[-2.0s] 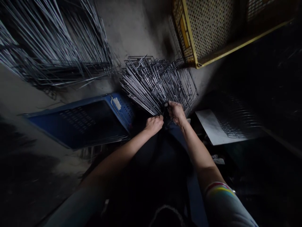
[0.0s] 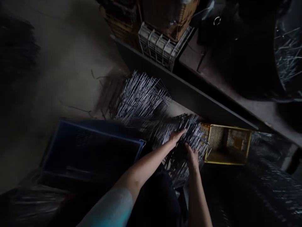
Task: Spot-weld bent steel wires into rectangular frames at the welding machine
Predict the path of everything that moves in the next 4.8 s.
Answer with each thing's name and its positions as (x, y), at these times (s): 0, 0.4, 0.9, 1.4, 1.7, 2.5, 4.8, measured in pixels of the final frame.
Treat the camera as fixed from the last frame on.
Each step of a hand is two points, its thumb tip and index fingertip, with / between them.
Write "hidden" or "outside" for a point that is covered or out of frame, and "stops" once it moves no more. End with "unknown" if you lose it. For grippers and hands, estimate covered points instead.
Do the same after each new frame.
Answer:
bundle of shiny bent steel wires: (183, 144) (172, 113) (173, 118) (173, 123) (174, 121) (178, 120) hidden
left hand: (185, 129)/(181, 130) (161, 101)/(158, 105) unknown
right hand: (186, 143)/(186, 141) (158, 112)/(162, 111) unknown

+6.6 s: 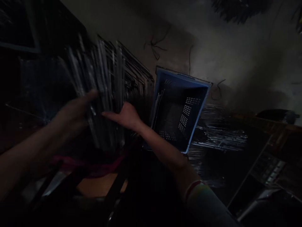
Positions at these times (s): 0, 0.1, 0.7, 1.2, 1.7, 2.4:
bundle of dark bent steel wires: (109, 91) (91, 90) (169, 161) (207, 180) (193, 192) (195, 191)
right hand: (99, 113)/(105, 104) (82, 128)/(91, 112) outside outside/(181, 226) outside/(166, 226) outside/(169, 226)

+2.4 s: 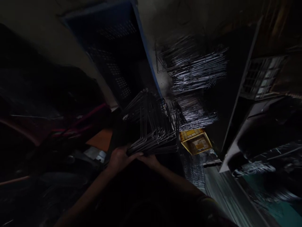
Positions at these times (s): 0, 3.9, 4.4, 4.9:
bundle of dark bent steel wires: (151, 125) hidden (114, 72) (122, 76)

